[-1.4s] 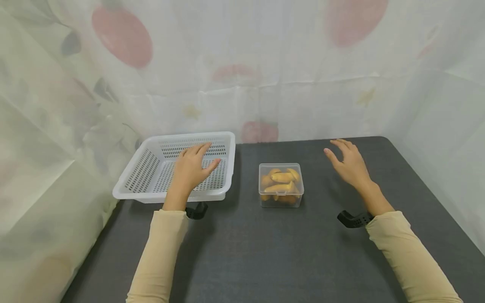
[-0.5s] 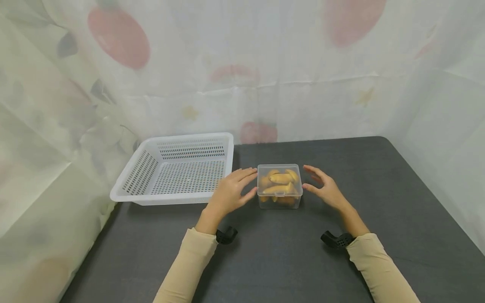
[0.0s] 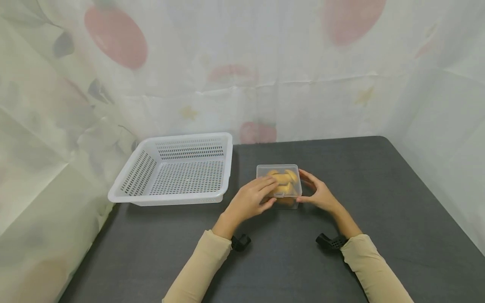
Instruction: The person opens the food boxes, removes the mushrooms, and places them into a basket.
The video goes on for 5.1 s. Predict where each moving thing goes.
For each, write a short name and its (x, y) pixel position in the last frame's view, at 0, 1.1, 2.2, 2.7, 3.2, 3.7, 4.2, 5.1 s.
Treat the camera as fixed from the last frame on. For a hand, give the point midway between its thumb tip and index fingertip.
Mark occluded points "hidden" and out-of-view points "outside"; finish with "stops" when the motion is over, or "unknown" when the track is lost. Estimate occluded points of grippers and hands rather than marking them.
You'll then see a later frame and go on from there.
left hand: (272, 192) (278, 194) (278, 194) (277, 194) (278, 188) (279, 181) (277, 166) (260, 175)

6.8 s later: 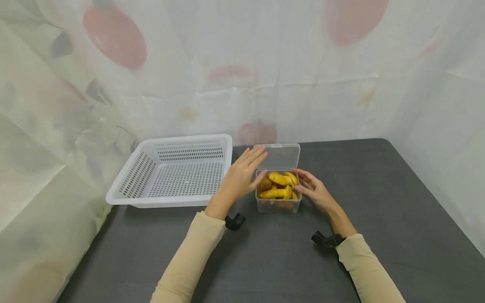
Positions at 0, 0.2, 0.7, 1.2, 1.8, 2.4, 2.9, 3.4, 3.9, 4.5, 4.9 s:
yellow mushroom with thick stem: (283, 178) (283, 178) (283, 178) (283, 178) (283, 178) (280, 180) (280, 179) (280, 179) (278, 171) (257, 160) (234, 151)
left hand: (262, 162) (262, 159) (262, 148) (260, 148) (263, 166) (271, 181) (271, 182) (271, 181) (266, 175) (244, 166) (222, 159)

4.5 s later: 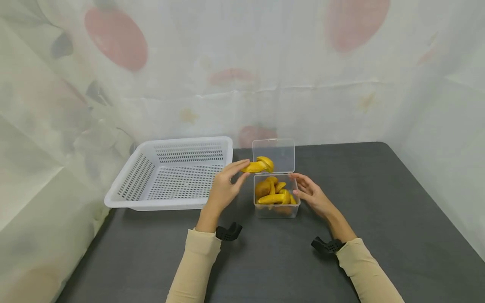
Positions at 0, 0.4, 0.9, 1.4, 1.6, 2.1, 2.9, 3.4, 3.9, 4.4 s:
yellow mushroom with thick stem: (259, 166) (237, 157) (219, 156) (208, 158) (189, 185) stops
left hand: (244, 169) (222, 162) (204, 160) (194, 161) (196, 161) (211, 163) (237, 170) (254, 180) (266, 190) (271, 198)

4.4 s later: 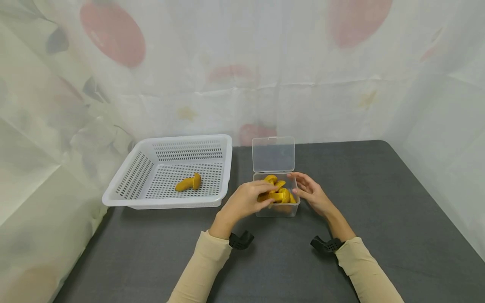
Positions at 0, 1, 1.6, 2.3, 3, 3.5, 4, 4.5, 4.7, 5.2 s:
yellow mushroom with long stem: (277, 196) (278, 196) (277, 196) (270, 186) (247, 172) (234, 167) (226, 164) (212, 160) (208, 160) (197, 189)
left hand: (271, 197) (268, 198) (268, 198) (259, 188) (236, 176) (223, 171) (212, 167) (200, 165) (197, 164) (201, 168)

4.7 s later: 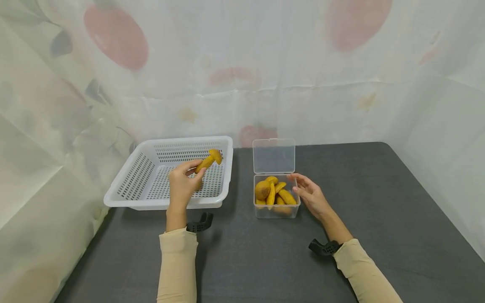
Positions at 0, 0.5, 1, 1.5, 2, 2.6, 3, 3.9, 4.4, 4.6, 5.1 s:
yellow mushroom with long stem: (209, 161) (198, 189) stops
left hand: (198, 165) (202, 169) (205, 170) (213, 170) (226, 172) (245, 179) (257, 185) (261, 190) (261, 189) (261, 188) (260, 185)

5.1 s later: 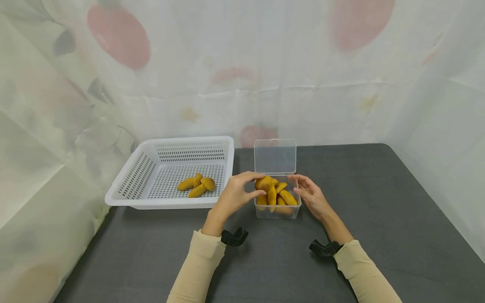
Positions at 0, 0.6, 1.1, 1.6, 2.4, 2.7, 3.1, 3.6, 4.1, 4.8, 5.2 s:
yellow mushroom with broad brownish cap: (263, 183) (251, 173) (238, 168) (223, 165) (214, 191) stops
left hand: (261, 185) (246, 176) (232, 171) (218, 167) (212, 167) (211, 167) (217, 167) (236, 172) (253, 179) (268, 185) (268, 185)

